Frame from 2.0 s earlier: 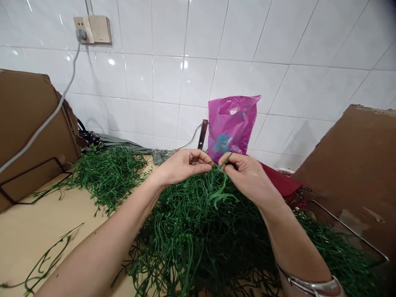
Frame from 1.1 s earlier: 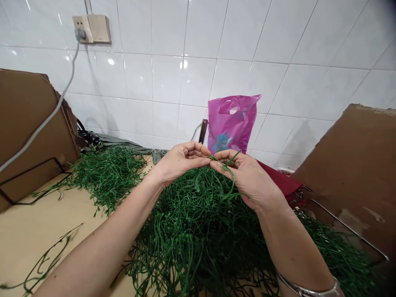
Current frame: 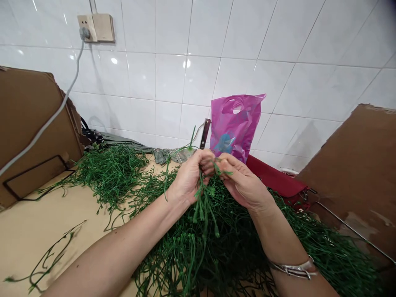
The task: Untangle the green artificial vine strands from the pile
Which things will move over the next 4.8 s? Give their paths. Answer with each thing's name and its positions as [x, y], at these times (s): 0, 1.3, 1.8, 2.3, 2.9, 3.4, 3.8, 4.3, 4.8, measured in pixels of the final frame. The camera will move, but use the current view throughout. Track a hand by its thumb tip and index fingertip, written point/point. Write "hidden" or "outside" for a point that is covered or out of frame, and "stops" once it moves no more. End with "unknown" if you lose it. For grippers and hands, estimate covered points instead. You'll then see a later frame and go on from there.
green artificial vine sprig: [204, 172] [194, 159] [218, 171] [225, 177] [217, 175] [194, 175] [204, 160] [234, 162] [204, 169]
left hand: [207, 146]/[196, 159] [218, 153]/[215, 161] [216, 166]/[217, 160] [217, 175]/[215, 167] [213, 168]/[220, 172] [215, 166]/[206, 176] [213, 148]/[211, 161] [221, 157]/[214, 180] [206, 143]/[204, 162]
right hand: [224, 158]/[224, 175] [208, 167]/[210, 166] [216, 162]/[218, 170] [219, 170]/[219, 173] [223, 168]/[228, 180] [220, 166]/[230, 185] [243, 161]/[246, 171] [217, 165]/[216, 173] [214, 159]/[211, 170]

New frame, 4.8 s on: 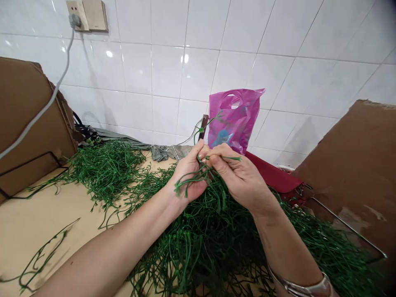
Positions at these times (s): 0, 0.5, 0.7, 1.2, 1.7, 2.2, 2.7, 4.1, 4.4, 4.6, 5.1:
green artificial vine sprig: [200, 165] [202, 118] [206, 129] [225, 132] [221, 136] [227, 145] [221, 134] [221, 144] [226, 141] [235, 143] [239, 147]
left hand: [203, 138]/[201, 158] [196, 135]/[205, 149] [200, 135]/[208, 151] [219, 155]/[215, 156] [214, 154]/[209, 156] [215, 161]/[212, 159] [207, 154]/[205, 151] [214, 150]/[207, 162] [213, 150]/[209, 162] [213, 150]/[208, 161] [211, 151]/[205, 161]
right hand: [211, 154]/[208, 165] [247, 155]/[240, 152] [225, 149]/[221, 147] [212, 159]/[215, 153] [230, 158]/[229, 154] [217, 160]/[220, 164] [254, 154]/[251, 153] [216, 157]/[213, 161] [216, 157]/[214, 161] [213, 155]/[213, 164] [209, 151]/[210, 164]

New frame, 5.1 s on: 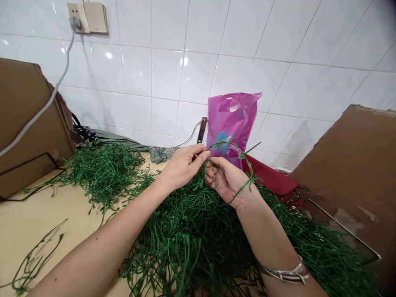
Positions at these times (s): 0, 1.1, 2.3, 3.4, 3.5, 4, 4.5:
green artificial vine sprig: [236, 150] [225, 153] [224, 147] [230, 158] [230, 158] [227, 158] [212, 143]
left hand: [209, 153]/[204, 164] [211, 154]/[197, 171] [207, 158]/[204, 171] [210, 166]/[199, 176] [212, 164]/[201, 176] [211, 159]/[201, 171] [204, 147]/[201, 161]
right hand: [208, 154]/[209, 166] [206, 160]/[204, 166] [210, 159]/[209, 162] [211, 168]/[209, 168] [211, 167]/[209, 170] [206, 164]/[207, 176] [217, 171]/[219, 184]

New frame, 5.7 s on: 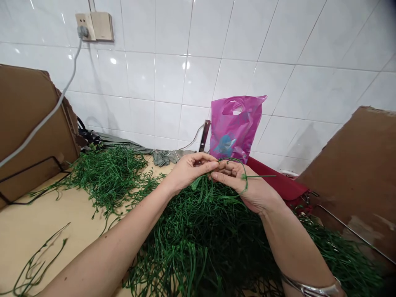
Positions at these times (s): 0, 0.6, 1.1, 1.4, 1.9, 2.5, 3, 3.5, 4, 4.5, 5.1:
green artificial vine sprig: [236, 168] [240, 170] [234, 175] [225, 172] [228, 177] [226, 154] [229, 166] [229, 170] [220, 165] [208, 167] [220, 165]
left hand: [219, 167]/[218, 165] [215, 174]/[214, 168] [219, 170]/[217, 169] [218, 166]/[215, 165] [221, 170]/[208, 177] [212, 159]/[198, 169] [218, 166]/[211, 170] [219, 166]/[210, 169] [218, 160]/[211, 166] [213, 156]/[205, 162] [218, 162]/[213, 163]
right hand: [209, 175]/[212, 172] [214, 171]/[218, 176] [215, 169]/[219, 174] [217, 165]/[217, 169] [208, 173]/[218, 179] [222, 160]/[222, 163] [208, 176]/[211, 178] [207, 172]/[207, 174] [205, 169]/[208, 174] [206, 172]/[208, 176] [208, 163]/[211, 170]

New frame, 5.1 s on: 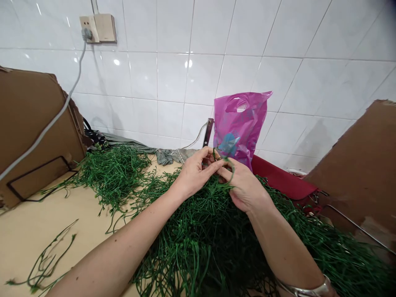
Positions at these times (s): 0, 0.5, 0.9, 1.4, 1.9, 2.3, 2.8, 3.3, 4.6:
green artificial vine sprig: [224, 163] [222, 169] [234, 155] [235, 170] [195, 149] [213, 154] [228, 162] [198, 150] [184, 153]
left hand: [222, 161]/[217, 161] [217, 161]/[214, 164] [227, 163]/[216, 166] [226, 169]/[218, 169] [206, 151]/[200, 156] [215, 154]/[209, 153] [219, 156]/[214, 157] [206, 146]/[200, 149] [208, 149]/[205, 153]
right hand: [211, 162]/[215, 168] [211, 170]/[220, 172] [217, 171]/[221, 173] [217, 176]/[221, 181] [212, 183]/[214, 195] [236, 163]/[235, 170] [217, 167]/[220, 173] [229, 158]/[229, 161] [212, 158]/[213, 172]

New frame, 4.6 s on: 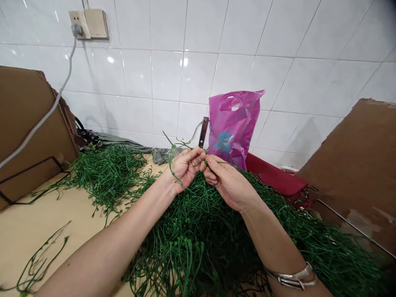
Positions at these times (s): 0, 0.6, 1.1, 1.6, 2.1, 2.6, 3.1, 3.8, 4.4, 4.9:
green artificial vine sprig: [178, 152] [159, 135] hidden hidden hidden hidden hidden hidden hidden hidden
green artificial vine sprig: hidden hidden hidden hidden [207, 184] [221, 154] [212, 128] [211, 165] [196, 155] [215, 159]
left hand: [202, 147]/[199, 151] [191, 125]/[185, 133] [253, 171]/[242, 176] [197, 165]/[193, 166] [202, 166]/[198, 167] [212, 153]/[207, 163] [209, 137]/[194, 145] [213, 167]/[205, 168] [207, 136]/[200, 150] [218, 149]/[211, 161]
right hand: [205, 156]/[206, 170] [234, 184]/[230, 176] [242, 181]/[233, 181] [184, 256]/[176, 250] [218, 170]/[223, 177] [235, 145]/[231, 152] [231, 140]/[225, 146] [220, 167]/[215, 169] [260, 137]/[247, 141] [220, 156]/[218, 160]

